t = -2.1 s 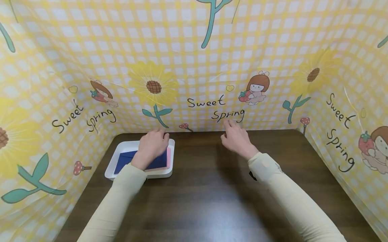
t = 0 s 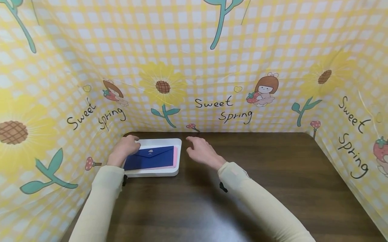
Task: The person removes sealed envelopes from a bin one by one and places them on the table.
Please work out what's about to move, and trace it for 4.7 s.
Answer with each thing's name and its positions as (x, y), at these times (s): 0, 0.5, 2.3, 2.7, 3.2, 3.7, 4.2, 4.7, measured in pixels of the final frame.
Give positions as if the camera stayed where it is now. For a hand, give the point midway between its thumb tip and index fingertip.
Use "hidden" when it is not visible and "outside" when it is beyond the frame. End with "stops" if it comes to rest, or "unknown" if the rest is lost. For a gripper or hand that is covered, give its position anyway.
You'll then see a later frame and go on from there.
left hand: (133, 140) (128, 146) (123, 154) (124, 154) (125, 154) (125, 155) (126, 153) (130, 155)
right hand: (181, 142) (175, 144) (162, 157) stops

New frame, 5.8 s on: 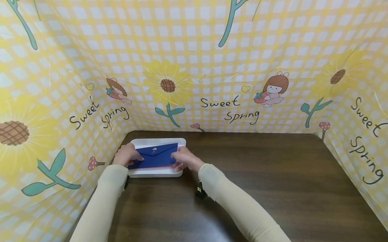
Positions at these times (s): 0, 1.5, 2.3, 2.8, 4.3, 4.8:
dark blue envelope: (153, 156) (157, 150) (162, 149) (168, 148) (187, 148) (196, 145)
left hand: (134, 157) (132, 149) (135, 147) (142, 144) (157, 147) (162, 151)
right hand: (167, 155) (176, 146) (180, 149) (186, 147) (205, 147) (212, 145)

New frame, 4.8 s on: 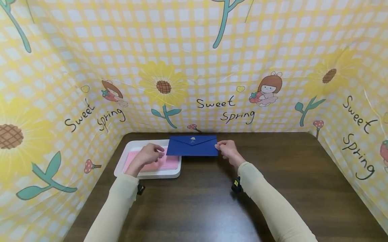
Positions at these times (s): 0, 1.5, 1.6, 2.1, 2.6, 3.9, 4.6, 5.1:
dark blue envelope: (193, 146) (210, 145) stops
left hand: (159, 152) (128, 166) stops
right hand: (209, 145) (226, 145) (225, 145) (224, 145) stops

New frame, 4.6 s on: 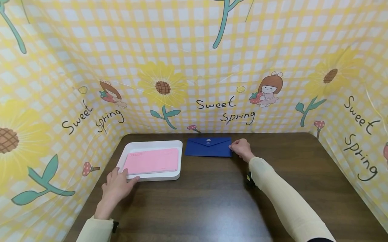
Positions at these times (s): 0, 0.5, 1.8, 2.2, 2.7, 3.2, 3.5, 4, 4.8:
right hand: (223, 147) (222, 147) (223, 147) (223, 148) (223, 146) (213, 153) stops

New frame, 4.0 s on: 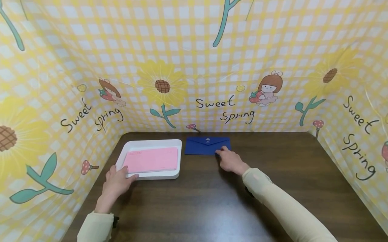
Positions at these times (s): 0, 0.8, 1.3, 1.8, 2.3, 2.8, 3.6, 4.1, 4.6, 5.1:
left hand: (127, 170) (127, 170) (126, 170) (126, 168) (125, 168) (127, 164) (126, 156) (124, 155) (123, 157) (125, 159)
right hand: (212, 155) (211, 153) (210, 153) (210, 153) (210, 152) (203, 147) (181, 146) (170, 151) (166, 155) (163, 160)

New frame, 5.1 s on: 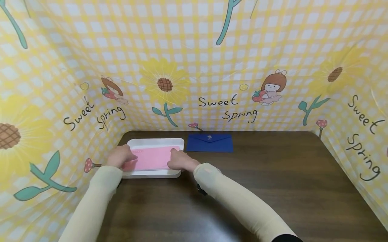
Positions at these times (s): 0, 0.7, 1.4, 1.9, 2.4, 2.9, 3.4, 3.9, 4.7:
pink envelope: (153, 158) (153, 158) (155, 157) (155, 157) (156, 157) (158, 156) (158, 154) (160, 152) (165, 152)
right hand: (165, 159) (163, 157) (170, 148) (171, 154) (173, 154) (175, 154) (176, 149) (178, 148) (184, 153)

